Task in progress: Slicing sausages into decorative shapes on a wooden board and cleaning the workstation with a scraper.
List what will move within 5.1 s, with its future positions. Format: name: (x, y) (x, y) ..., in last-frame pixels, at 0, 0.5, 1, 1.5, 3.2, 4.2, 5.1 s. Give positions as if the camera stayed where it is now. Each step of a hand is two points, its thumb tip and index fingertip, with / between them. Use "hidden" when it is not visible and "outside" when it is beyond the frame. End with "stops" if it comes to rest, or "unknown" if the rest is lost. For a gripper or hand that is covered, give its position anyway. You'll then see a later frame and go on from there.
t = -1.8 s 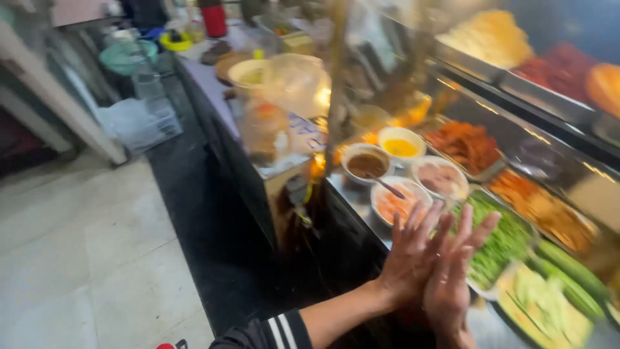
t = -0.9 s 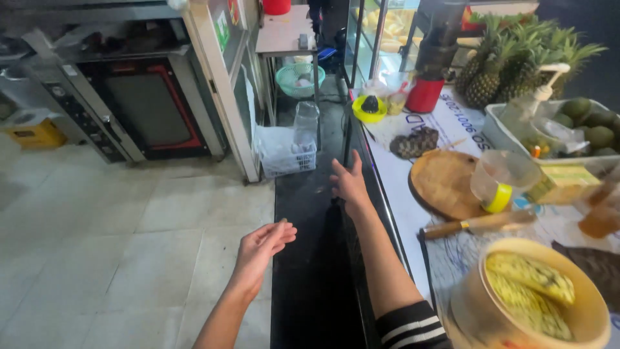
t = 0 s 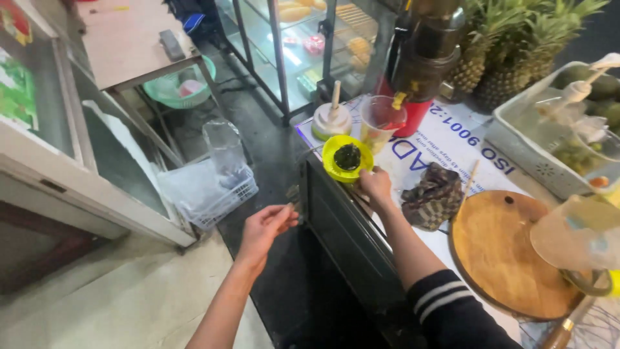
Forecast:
yellow juicer strainer with black cone: (347, 158) (462, 174) (618, 227) (588, 234) (521, 142) (318, 95) (322, 95)
clear juicer jug with yellow handle: (576, 238) (576, 238) (570, 244) (575, 256) (490, 168) (310, 121) (322, 122)
white and green juicer base: (331, 120) (331, 120) (331, 120) (331, 120) (331, 117) (305, 138) (328, 140)
knife with wooden handle: (572, 325) (572, 325) (572, 325) (572, 325) (572, 325) (572, 325) (572, 305)
left hand: (289, 209)/(294, 209) (412, 228)/(411, 229) (551, 221)/(535, 211) (578, 229)/(552, 210) (337, 138)/(314, 96) (316, 149)/(306, 107) (448, 233)/(454, 206)
right hand: (364, 173)/(363, 172) (487, 192)/(479, 186) outside outside/(611, 208) (520, 154)/(523, 146) (315, 104)/(342, 104) (538, 335)/(562, 339)

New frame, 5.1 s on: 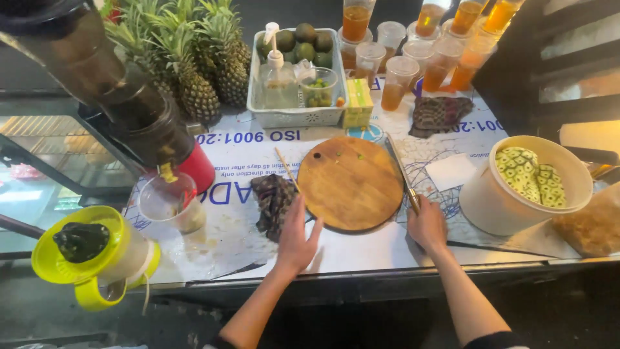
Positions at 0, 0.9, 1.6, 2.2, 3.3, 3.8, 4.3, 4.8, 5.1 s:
knife with wooden handle: (403, 176) (423, 159) (427, 177) stops
steel tray of sausages: hidden hidden hidden hidden (556, 73) (556, 73) (557, 72) (560, 71) (594, 62)
dark checkered cloth: (274, 204) (263, 206) (270, 213) (253, 186) stops
left hand: (317, 222)/(300, 198) (302, 181)/(290, 163) (276, 158)/(273, 147) outside outside outside outside outside outside
right hand: (411, 211)/(418, 198) (415, 195)/(423, 174) (336, 203)/(341, 185) outside/(601, 179) outside (580, 91)/(573, 95) (582, 78)/(577, 80) (583, 70)/(579, 70) outside/(613, 62)

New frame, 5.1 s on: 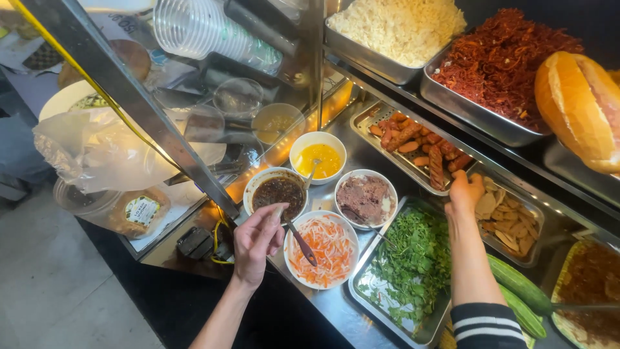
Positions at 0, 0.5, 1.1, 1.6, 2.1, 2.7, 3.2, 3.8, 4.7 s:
knife with wooden handle: (129, 101) (129, 101) (129, 101) (129, 101) (129, 101) (129, 101) (134, 92) (105, 82) (97, 39)
round wooden cutting board: (116, 63) (116, 63) (116, 63) (116, 63) (116, 63) (116, 63) (116, 63) (92, 93) (68, 77)
steel tray of sausages: (415, 147) (444, 239) outside outside outside (40, 72) (58, 66) stops
left hand: (277, 219)/(287, 206) (243, 247)/(252, 246) outside outside outside outside outside/(11, 16) (110, 71)/(124, 55) (206, 75)/(213, 77)
right hand: (453, 174)/(461, 173) (490, 317)/(498, 303) outside (15, 174)/(21, 168) outside/(13, 93) (53, 67)/(66, 64) (113, 110)/(131, 100) (78, 121)/(93, 106) (58, 73)/(76, 62)

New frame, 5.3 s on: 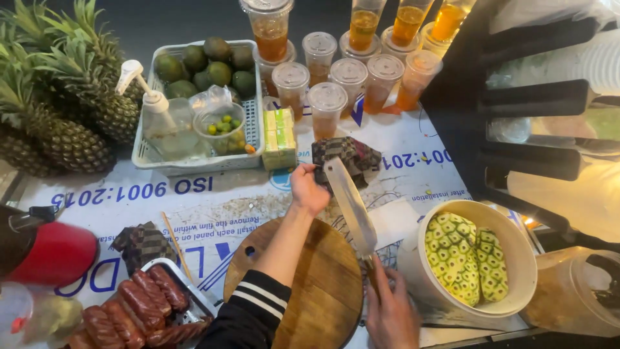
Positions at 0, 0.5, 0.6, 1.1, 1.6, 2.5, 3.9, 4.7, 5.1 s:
knife with wooden handle: (354, 215) (341, 172) (339, 180) (536, 254) (526, 201) (338, 213) (319, 296) (327, 305) (317, 284)
dark checkered cloth with red patch: (346, 160) (342, 191) (341, 192) (337, 166) stops
white tub of peeled pineapple: (470, 260) (470, 260) (470, 260) (470, 260) (452, 218) hidden (422, 150) stops
left hand: (315, 165)/(325, 158) (313, 186)/(329, 175) (309, 184)/(321, 176) (321, 169)/(322, 162) (435, 211)/(430, 181) (168, 310)/(165, 311) (310, 287)/(309, 274) stops
right hand: (368, 283)/(375, 254) (360, 207)/(341, 210) (362, 220)/(345, 229) (481, 332)/(476, 331) (488, 264)/(486, 265) (361, 282)/(361, 281) (348, 345)/(338, 320) outside/(342, 335) (345, 337)/(337, 321)

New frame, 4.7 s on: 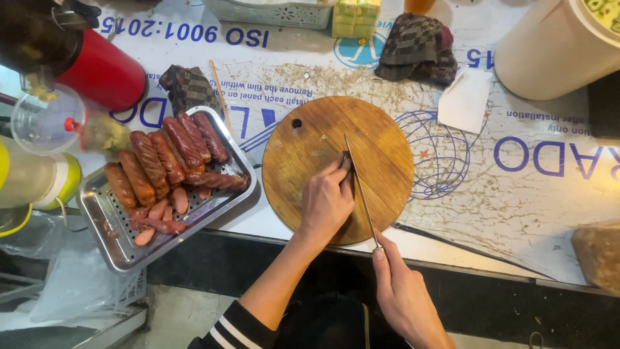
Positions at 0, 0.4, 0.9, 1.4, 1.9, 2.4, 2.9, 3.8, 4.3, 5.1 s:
knife with wooden handle: (362, 196) (357, 174) (348, 161) (362, 173) (348, 166) (355, 166) (354, 181) (349, 174) (354, 189) (355, 188)
reddish sausage piece: (346, 162) (344, 160) (344, 161) (343, 160) (344, 164) (341, 162) (343, 170) (342, 172) (343, 176) (345, 177)
right hand: (375, 246)/(369, 227) (375, 228)/(368, 214) (367, 219)/(361, 206) (376, 223)/(368, 208) (371, 222)/(362, 215) (374, 216)/(364, 202) (375, 232)/(366, 220) (373, 228)/(366, 218) (377, 238)/(367, 229) (377, 238)/(368, 230)

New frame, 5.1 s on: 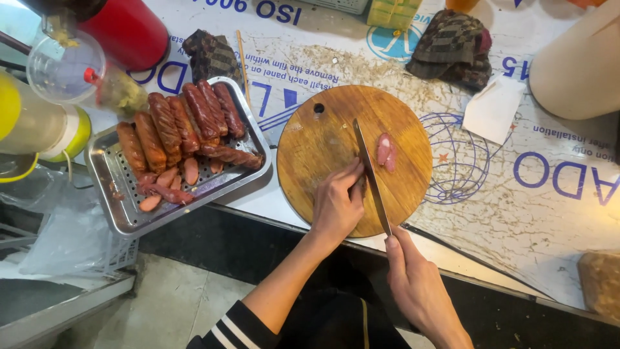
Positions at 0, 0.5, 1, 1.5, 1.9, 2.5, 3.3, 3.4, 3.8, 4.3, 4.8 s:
knife with wooden handle: (373, 181) (364, 163) (366, 169) (372, 187) (364, 169) (365, 182) (361, 175) (362, 180) (363, 191) (365, 177) (362, 186)
reddish sausage piece: (362, 170) (360, 170) (360, 172) (362, 172) (357, 178) (358, 180) (358, 184) (358, 184) (357, 186) (357, 191) (355, 191)
left hand: (359, 181)/(364, 162) (358, 181)/(362, 161) (359, 182)/(362, 165) (356, 184)/(363, 165) (356, 186)/(360, 168) (353, 189)/(359, 169) (356, 188)/(360, 172) (356, 189)/(360, 171) (351, 191)/(358, 173) (356, 192)/(361, 178) (354, 196)/(358, 181)
right hand: (391, 235)/(379, 225) (382, 219)/(371, 214) (385, 229)/(373, 219) (388, 242)/(377, 236) (383, 230)/(372, 223) (381, 237)/(373, 227) (379, 235)/(369, 225) (379, 241)/(371, 230) (377, 244)/(371, 234) (379, 239)/(371, 221) (374, 249)/(366, 232)

